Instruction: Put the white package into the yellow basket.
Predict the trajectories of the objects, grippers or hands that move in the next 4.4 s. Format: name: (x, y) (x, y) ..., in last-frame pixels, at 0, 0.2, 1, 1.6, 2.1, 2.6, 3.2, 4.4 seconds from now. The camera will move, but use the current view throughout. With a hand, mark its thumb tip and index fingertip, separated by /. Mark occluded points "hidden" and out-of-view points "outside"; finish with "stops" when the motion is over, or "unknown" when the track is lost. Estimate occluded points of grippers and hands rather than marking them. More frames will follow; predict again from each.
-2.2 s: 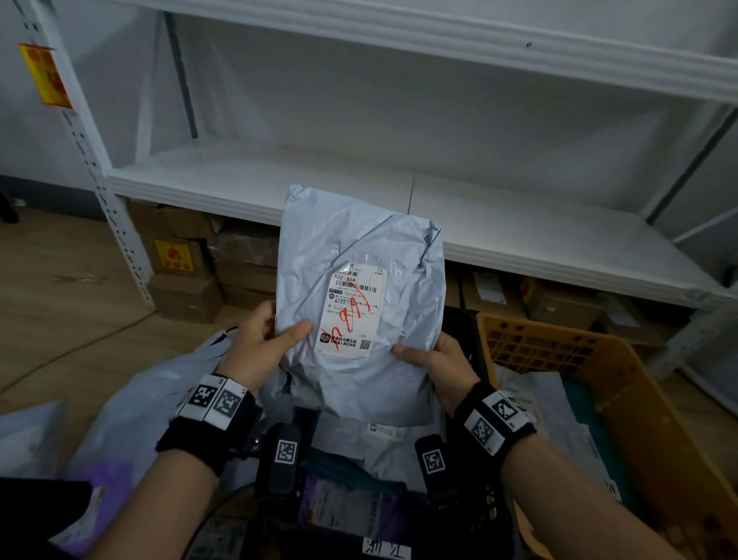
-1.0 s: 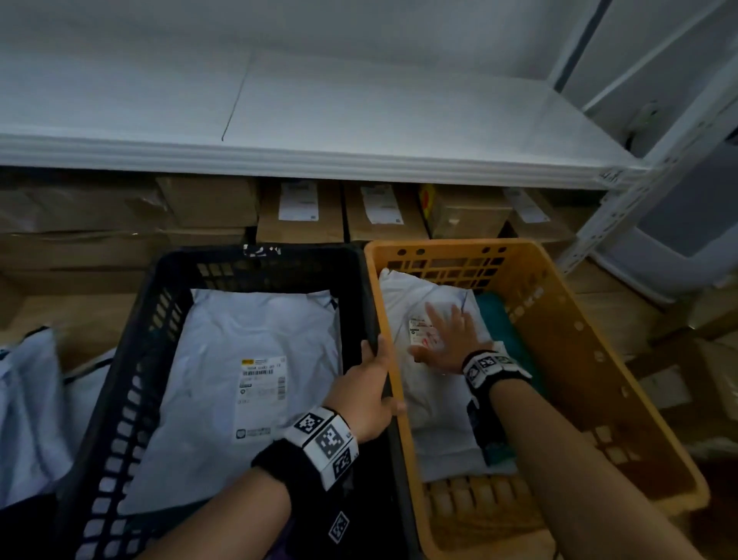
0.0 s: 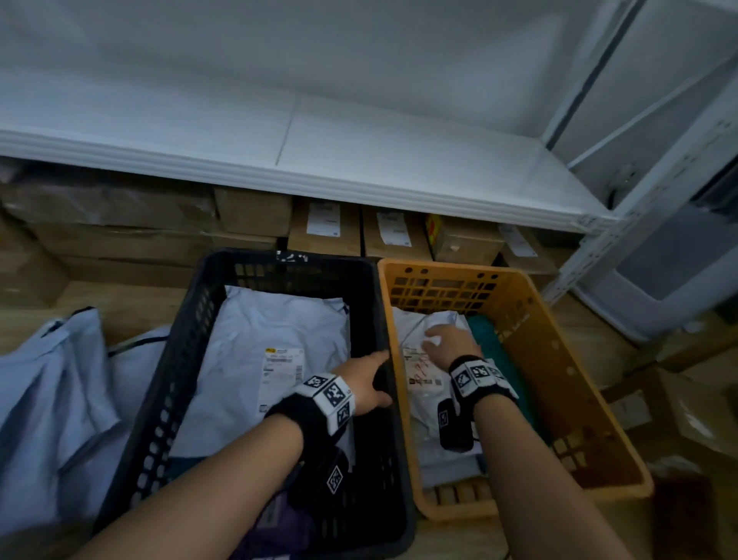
white package with blue-marked label: (40, 416) (40, 416) (40, 416) (82, 299) (173, 283) (246, 318) (293, 334) (278, 379)
left hand: (396, 397)/(386, 347) (316, 389)/(320, 366) (10, 469)/outside outside outside (50, 325)/(72, 324) (152, 412)/(168, 359) (279, 390)/(240, 375)
right hand: (424, 338)/(424, 333) (381, 293)/(375, 288) (96, 402)/(116, 410) (86, 390)/(97, 389) (162, 284)/(172, 270) (252, 337)/(257, 329) (313, 327)/(321, 322) (267, 390)/(262, 328)

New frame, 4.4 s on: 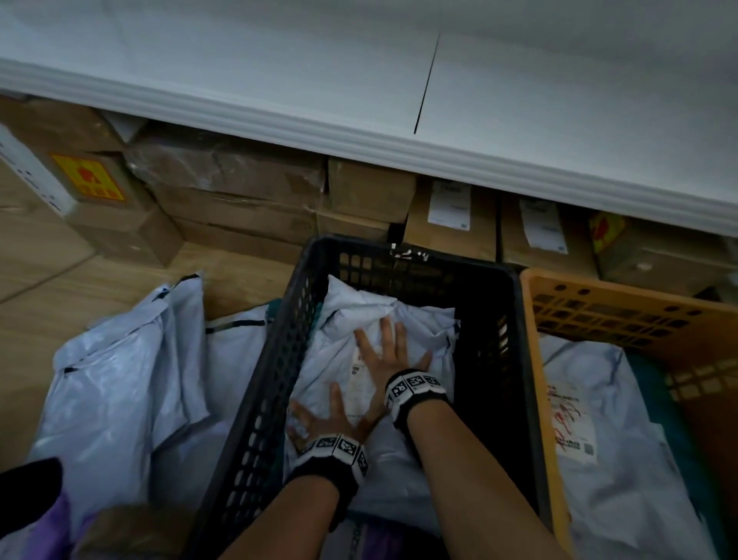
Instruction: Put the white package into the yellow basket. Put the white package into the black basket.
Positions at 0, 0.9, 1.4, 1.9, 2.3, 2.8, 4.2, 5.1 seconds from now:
white package with barcode label: (104, 404) (104, 404) (104, 404) (25, 298) (30, 285) (246, 393) (566, 420) (608, 441)
left hand: (374, 412)/(332, 381) (44, 442)/(56, 451) (149, 445)/(121, 424) (34, 383)/(23, 341) outside (119, 409)/(118, 358) (544, 449)/(554, 380) (539, 449)/(554, 385)
right hand: (359, 405)/(360, 329) (174, 431)/(184, 422) (164, 451)/(197, 446) (152, 453)/(179, 437) (251, 304)/(265, 292) (379, 374)/(383, 343) (626, 421)/(648, 409) (508, 398)/(529, 367)

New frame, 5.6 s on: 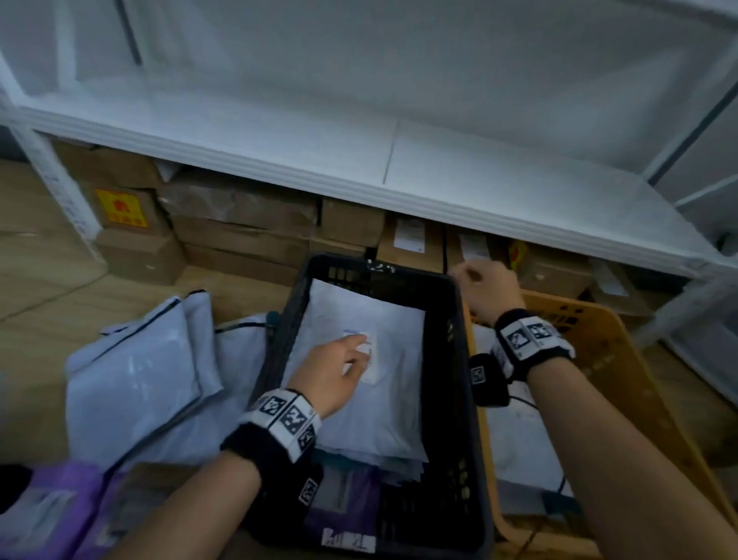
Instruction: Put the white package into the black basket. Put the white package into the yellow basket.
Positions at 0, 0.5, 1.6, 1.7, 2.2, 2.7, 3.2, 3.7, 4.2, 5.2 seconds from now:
white package with long label: (129, 381) (129, 381) (160, 303) (184, 251) (261, 243) (300, 281) (378, 301) (347, 374) (352, 364) (341, 356)
left hand: (364, 359)/(368, 333) (163, 391)/(161, 380) (171, 322)/(172, 317) (170, 275)/(184, 272) (177, 294)/(178, 255) (226, 306)/(219, 287) (263, 368)/(261, 333) (264, 411)/(269, 349) (263, 410)/(262, 351) (176, 386)/(169, 378)
right hand: (458, 273)/(450, 280) (226, 381)/(233, 388) (219, 384)/(221, 385) (223, 345)/(226, 331) (343, 276)/(348, 257) (373, 316)/(381, 290) (423, 331)/(431, 311) (376, 383)/(421, 338) (303, 452)/(322, 356) (209, 379)/(213, 379)

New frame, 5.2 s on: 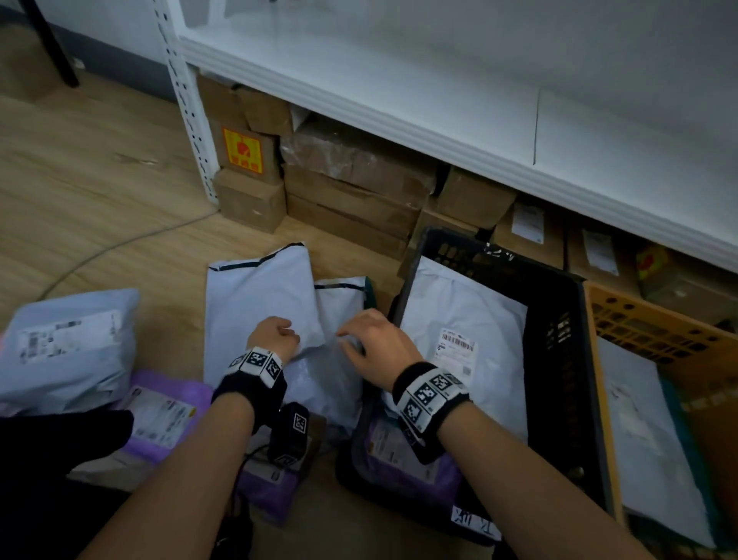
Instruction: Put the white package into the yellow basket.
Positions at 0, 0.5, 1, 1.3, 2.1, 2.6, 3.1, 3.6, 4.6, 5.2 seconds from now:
white package with black seal strip: (259, 309) (259, 309) (272, 248) (359, 172) (464, 286) (557, 293) outside (640, 419) (649, 414) (649, 414)
left hand: (296, 335)/(287, 325) (313, 330)/(283, 306) (246, 254)/(240, 241) (254, 247)/(276, 209) (390, 264)/(381, 237) (491, 264)/(480, 244) (627, 387)/(618, 342) (602, 398)/(614, 349) (600, 398)/(594, 355) (301, 308)/(313, 303)
right hand: (344, 338)/(342, 337) (341, 350)/(336, 349) (326, 342)/(328, 340) (417, 248)/(392, 250) (517, 316)/(519, 290) (588, 318)/(589, 301) outside (592, 432)/(622, 362) (611, 405)/(618, 404) (408, 322)/(403, 328)

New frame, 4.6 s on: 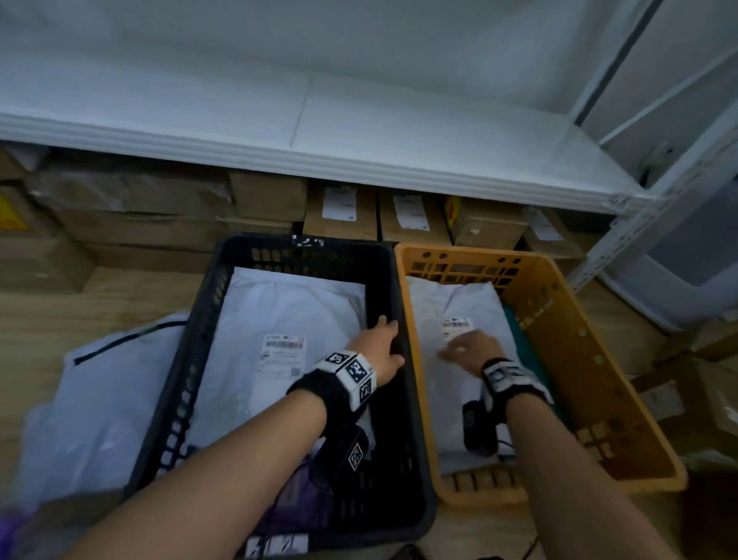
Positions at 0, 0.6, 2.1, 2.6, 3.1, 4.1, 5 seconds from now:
bulky white package with black strip: (110, 404) (110, 404) (130, 388) outside outside (247, 297) (289, 348)
left hand: (401, 356)/(395, 315) (33, 383)/(50, 371) (131, 415)/(132, 417) outside outside (126, 336)/(114, 306) (276, 355)/(277, 286)
right hand: (437, 353)/(449, 349) (159, 354)/(163, 362) (126, 385)/(124, 393) (102, 329)/(132, 309) (125, 280)/(143, 263) (305, 308)/(316, 285) (294, 376)/(296, 281)

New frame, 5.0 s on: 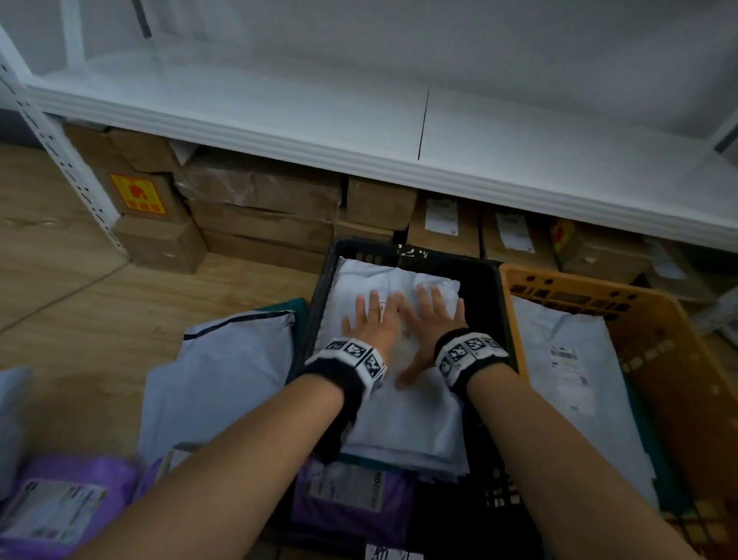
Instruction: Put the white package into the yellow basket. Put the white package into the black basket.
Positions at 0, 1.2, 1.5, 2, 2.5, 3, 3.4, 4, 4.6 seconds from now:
bulky white package with black strip: (398, 358) (388, 348) (372, 352) stops
white package with orange-printed label: (231, 375) (231, 375) (231, 375) (231, 375) (231, 375) (201, 303) (202, 216) (389, 295) (524, 294)
left hand: (384, 362)/(389, 295) (376, 359)/(372, 344) (254, 303)/(266, 302) (260, 412)/(235, 394) (279, 386)/(246, 381) (186, 334)/(191, 343) (156, 271)/(184, 257) (313, 351)/(297, 294) (446, 355)/(440, 299)
right hand: (395, 385)/(400, 291) (383, 377)/(394, 316) (347, 346)/(350, 318) (256, 371)/(253, 374) (261, 371)/(255, 378) (239, 366)/(247, 351) (318, 239)/(295, 261) (459, 320)/(460, 300) (565, 323)/(576, 300)

